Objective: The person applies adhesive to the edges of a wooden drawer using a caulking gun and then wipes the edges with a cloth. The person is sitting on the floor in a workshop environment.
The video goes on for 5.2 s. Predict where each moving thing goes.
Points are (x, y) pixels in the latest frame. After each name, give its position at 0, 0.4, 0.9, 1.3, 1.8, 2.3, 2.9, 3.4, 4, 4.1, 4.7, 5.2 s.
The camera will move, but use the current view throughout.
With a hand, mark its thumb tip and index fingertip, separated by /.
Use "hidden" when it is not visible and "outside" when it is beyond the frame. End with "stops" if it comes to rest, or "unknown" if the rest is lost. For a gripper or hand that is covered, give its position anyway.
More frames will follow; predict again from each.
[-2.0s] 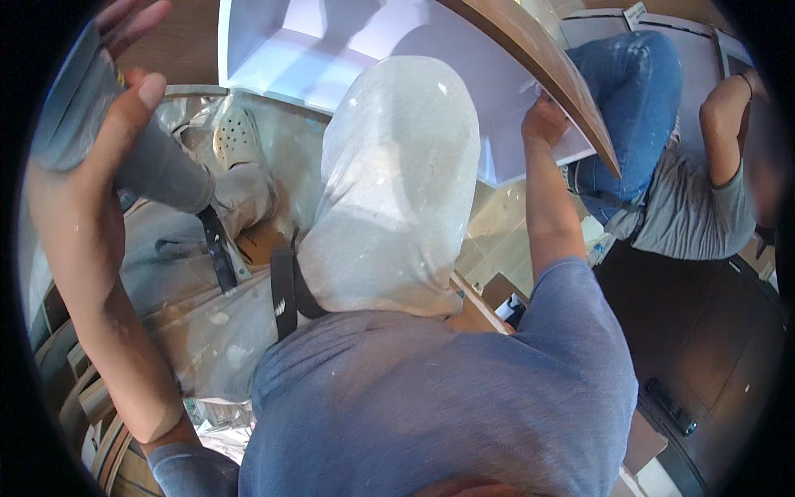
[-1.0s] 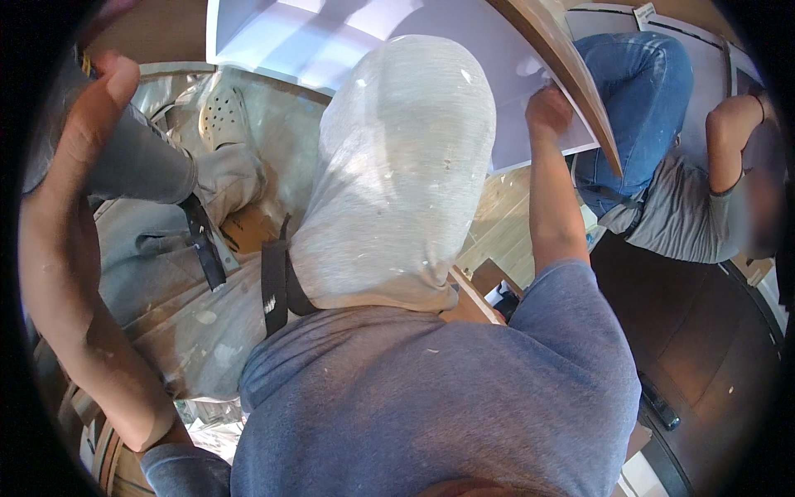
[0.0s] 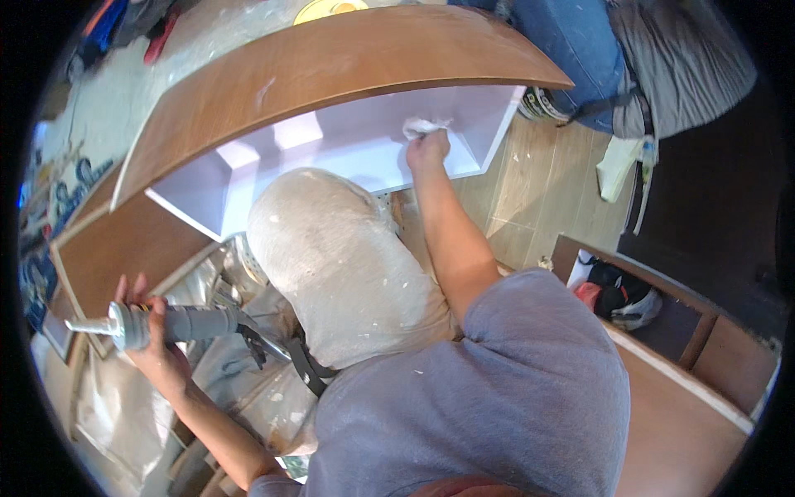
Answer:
gray caulking gun: (193, 324) (177, 350) (185, 364) (184, 373) (189, 377) (185, 395) outside (221, 456) (242, 426) (243, 427) (246, 432) (249, 436)
white cloth rag: (424, 127) (421, 101) (404, 99) (437, 91) (410, 109) (398, 121) (531, 104) (171, 416) (215, 476) (206, 473) (241, 461) (85, 386)
left hand: (155, 302)/(122, 278) (132, 336)/(105, 316) (133, 353)/(102, 331) (136, 366)/(105, 345) (139, 372)/(107, 351) (143, 408)/(106, 391) unknown
right hand: (439, 121)/(434, 114) (439, 87)/(436, 83) (436, 95)/(429, 91) (428, 60)/(429, 59) (423, 115)/(427, 107) (413, 116)/(406, 107) (562, 95)/(536, 51) (180, 320)/(94, 239) (208, 453)/(182, 446) (196, 456)/(178, 451) (224, 455)/(222, 448) (127, 294)/(109, 261)

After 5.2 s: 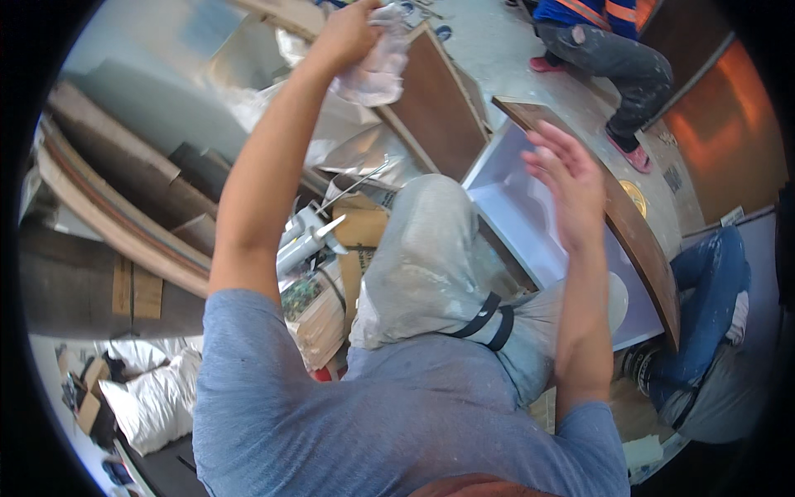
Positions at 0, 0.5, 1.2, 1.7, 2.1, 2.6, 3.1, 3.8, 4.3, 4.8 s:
white drawer with wooden front: (590, 217) (590, 217) (591, 229) (583, 229) (574, 236) (580, 233) (587, 212) (590, 188) (604, 207) (605, 242)
white cloth rag: (375, 60) (362, 70) (384, 62) stops
green and yellow can with gold lid: (634, 199) (634, 199) (634, 199) (634, 199) (634, 199) (634, 199) (624, 202) (628, 183) (633, 170) (634, 171)
left hand: (379, 29)/(375, 9) (345, 50)/(346, 32) (503, 144)/(503, 130) (497, 128)/(497, 123) (485, 138)/(483, 130) (536, 201)/(574, 190) (546, 195)/(571, 192) (546, 200)/(572, 195) (545, 194)/(570, 191) (541, 187)/(571, 185)
right hand: (543, 152)/(541, 130) (630, 269)/(630, 264) (627, 342)/(639, 346) (630, 340)/(636, 341) (624, 342)/(635, 342) (624, 347)/(635, 347) (625, 209)/(635, 207) (646, 171)/(646, 171) (627, 161)/(631, 153) (651, 357)/(648, 343)

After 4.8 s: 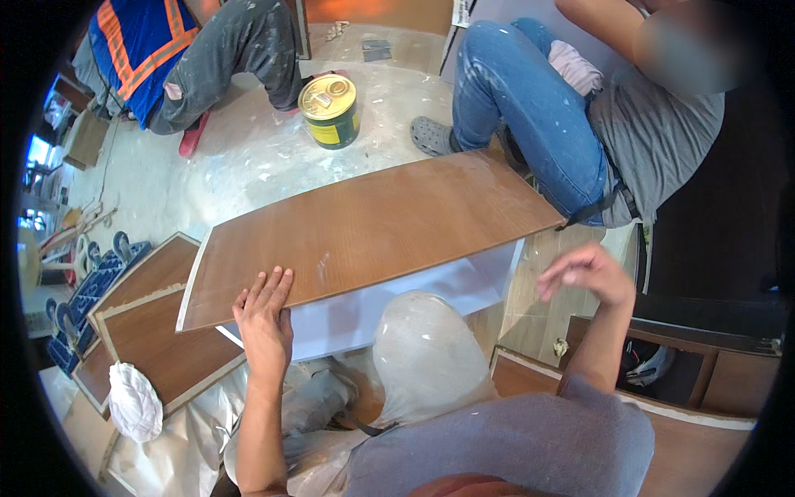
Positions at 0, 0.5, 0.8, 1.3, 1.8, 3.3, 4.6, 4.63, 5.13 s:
white drawer with wooden front: (373, 261) (369, 259) (371, 255) (367, 250) (371, 253) (348, 244) (328, 240) stops
left hand: (278, 310)/(288, 273) (268, 267)/(276, 241) (272, 222)/(284, 203) (278, 210)/(288, 191) (276, 214)/(287, 196) (185, 184)/(185, 174) (304, 390)/(313, 419) (300, 388)/(306, 419) (248, 391)/(267, 409)
right hand: (544, 279)/(526, 258) (491, 260)/(496, 252) (491, 257)/(496, 249) (490, 255)/(495, 248) (492, 258)/(497, 250) (467, 224)/(474, 221) (314, 419)/(292, 371) (312, 418)/(291, 370) (312, 399)/(299, 377)

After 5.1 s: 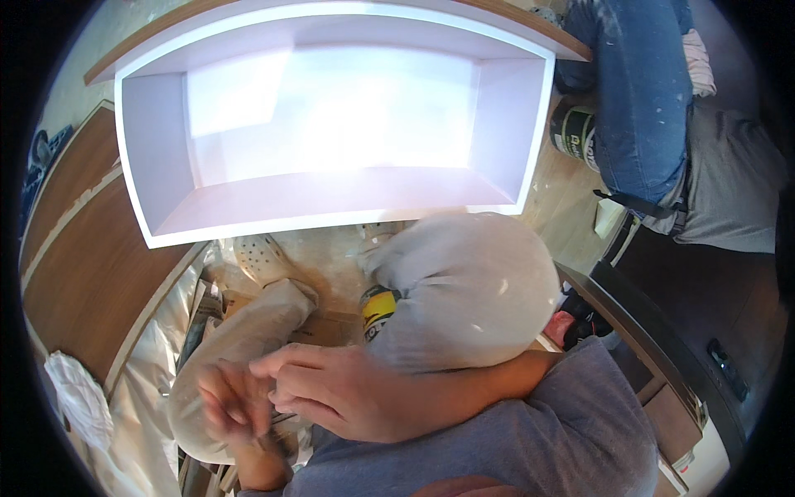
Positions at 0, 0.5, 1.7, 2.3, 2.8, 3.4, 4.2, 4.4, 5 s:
white cloth rag: (79, 399) (79, 399) (79, 399) (75, 400) hidden hidden hidden hidden (42, 319)
left hand: (200, 411)/(226, 409) (109, 401)/(131, 412) (112, 406)/(127, 403) unknown
right hand: (297, 419)/(271, 388) (480, 139)/(478, 140) (471, 146)/(432, 122) (270, 488)/(205, 484) (165, 353)/(104, 349) unknown

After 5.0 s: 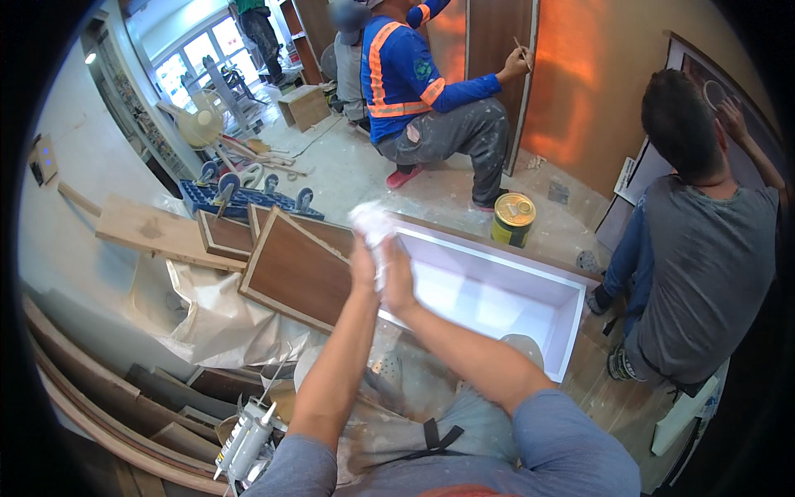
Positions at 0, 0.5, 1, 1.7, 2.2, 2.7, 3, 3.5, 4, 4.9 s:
white cloth rag: (375, 236) (384, 216) (368, 251) (396, 263) (395, 251) (391, 295) (346, 265) (389, 245) (375, 264) (346, 252)
left hand: (361, 233)/(379, 229) (354, 274)/(357, 265) (355, 238)/(368, 225) (398, 270)/(407, 273) (393, 258)/(391, 238) (384, 271)/(393, 266) (328, 253)/(339, 241) (383, 256)/(380, 233) (391, 261)/(376, 234) (340, 254)/(346, 244)
right hand: (407, 228)/(392, 220) (419, 202)/(378, 196) (411, 227)/(408, 218) (407, 213)/(400, 212) (409, 217)/(390, 216) (385, 253)/(395, 205) (457, 189)/(399, 189) (394, 235)/(367, 230) (384, 241)/(351, 245) (357, 287)/(352, 274)

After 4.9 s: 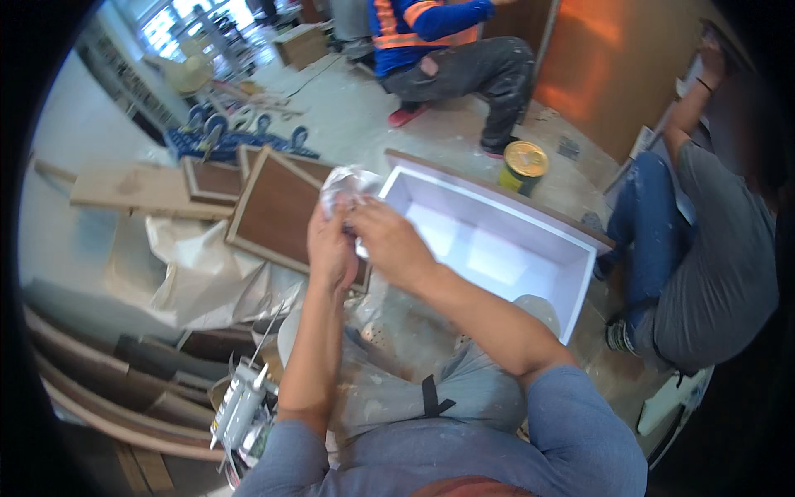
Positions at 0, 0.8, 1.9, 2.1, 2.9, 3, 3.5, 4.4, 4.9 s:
white cloth rag: (348, 193) (363, 228) (259, 225) (203, 213) (199, 249) (202, 245) (225, 238) (169, 224) (170, 269)
left hand: (339, 194)/(347, 183) (347, 236)/(364, 219) (243, 254)/(247, 229) (174, 263)/(167, 242) (144, 277)/(132, 260) (150, 290)/(135, 273) (197, 316)/(183, 303) (184, 295)/(153, 284) (183, 322)/(166, 300)
right hand: (359, 233)/(353, 218) (378, 213)/(378, 207) (256, 178)/(252, 172) (194, 178)/(193, 168) (219, 237)/(221, 238) (220, 233)/(221, 234) (241, 256)/(235, 245) (191, 259)/(184, 251) (196, 323)/(189, 288)

